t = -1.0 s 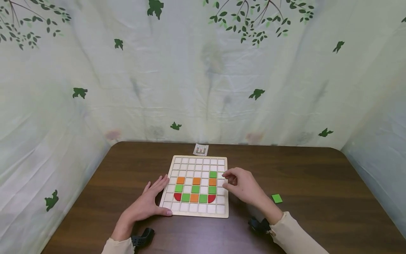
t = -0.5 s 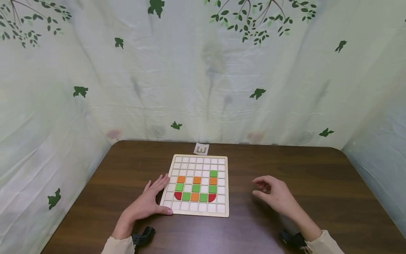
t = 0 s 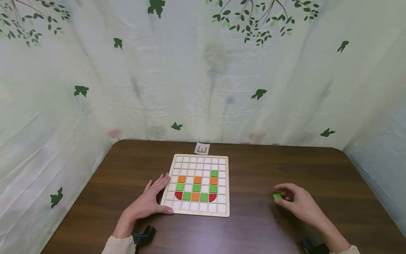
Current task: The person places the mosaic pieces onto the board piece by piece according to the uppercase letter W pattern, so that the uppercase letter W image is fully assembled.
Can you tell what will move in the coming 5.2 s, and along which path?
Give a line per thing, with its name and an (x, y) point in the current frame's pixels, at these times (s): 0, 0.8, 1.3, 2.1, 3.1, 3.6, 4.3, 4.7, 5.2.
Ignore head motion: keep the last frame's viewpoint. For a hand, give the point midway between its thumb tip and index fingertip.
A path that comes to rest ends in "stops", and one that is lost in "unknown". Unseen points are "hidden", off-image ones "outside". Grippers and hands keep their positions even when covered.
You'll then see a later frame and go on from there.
green square mosaic tile: (277, 197) (278, 198) (277, 197) (257, 195) (231, 186) (214, 181) (194, 176) (186, 172) (184, 172)
right hand: (268, 194) (272, 198) (271, 198) (253, 194) (225, 187) (208, 182) (188, 177) (181, 172) (178, 172)

